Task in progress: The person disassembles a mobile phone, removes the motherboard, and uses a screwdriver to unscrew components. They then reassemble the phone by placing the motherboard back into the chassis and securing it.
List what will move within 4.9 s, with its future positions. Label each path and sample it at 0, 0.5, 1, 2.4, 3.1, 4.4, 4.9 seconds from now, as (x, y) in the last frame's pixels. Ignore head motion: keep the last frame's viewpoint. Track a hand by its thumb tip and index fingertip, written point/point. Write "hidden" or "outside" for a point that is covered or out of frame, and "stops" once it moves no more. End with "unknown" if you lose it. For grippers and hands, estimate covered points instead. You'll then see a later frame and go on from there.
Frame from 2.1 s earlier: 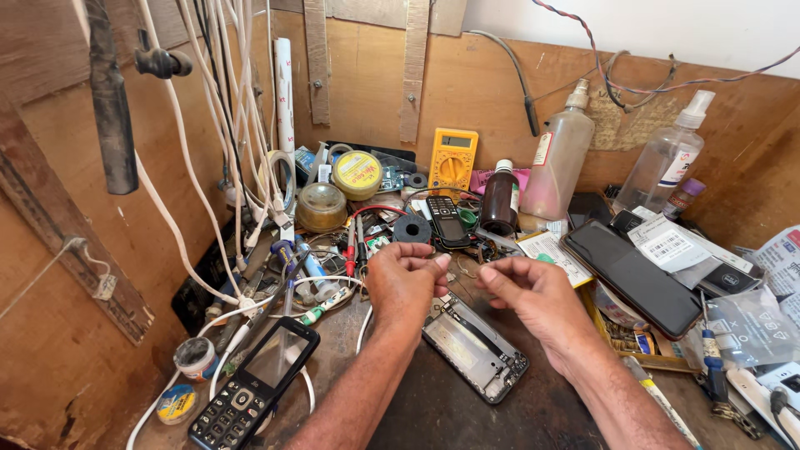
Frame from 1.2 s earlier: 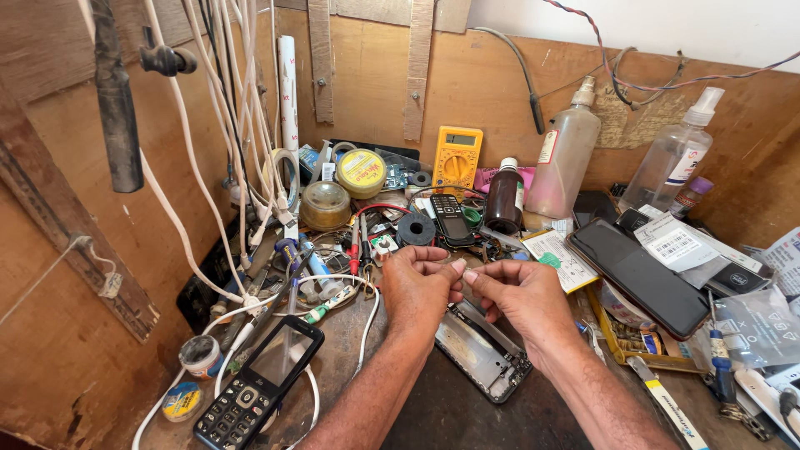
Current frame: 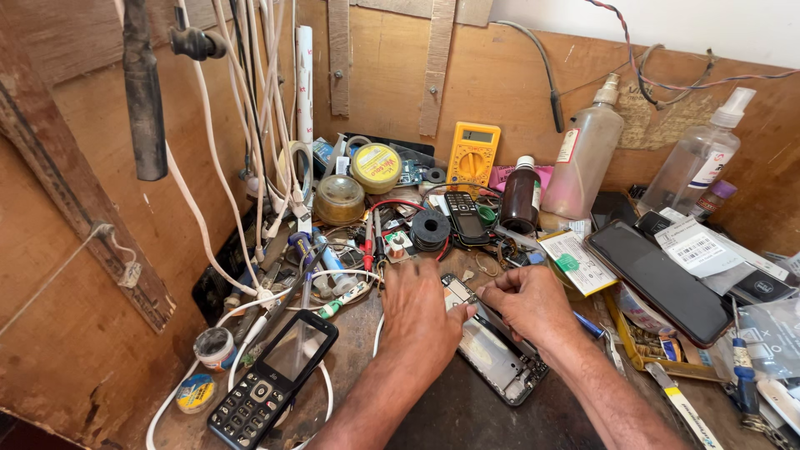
opened smartphone chassis: (491, 345) (481, 345) (486, 330) stops
left hand: (474, 311)/(433, 271) (474, 309)/(424, 263) (459, 279)/(443, 262) (456, 287)/(459, 274) (457, 285)/(461, 267) stops
right hand: (481, 292)/(486, 301) (490, 280)/(491, 287) (488, 272)/(491, 283) (475, 282)/(481, 289) (480, 277)/(484, 287) (473, 278)/(479, 290) (472, 281)/(478, 291)

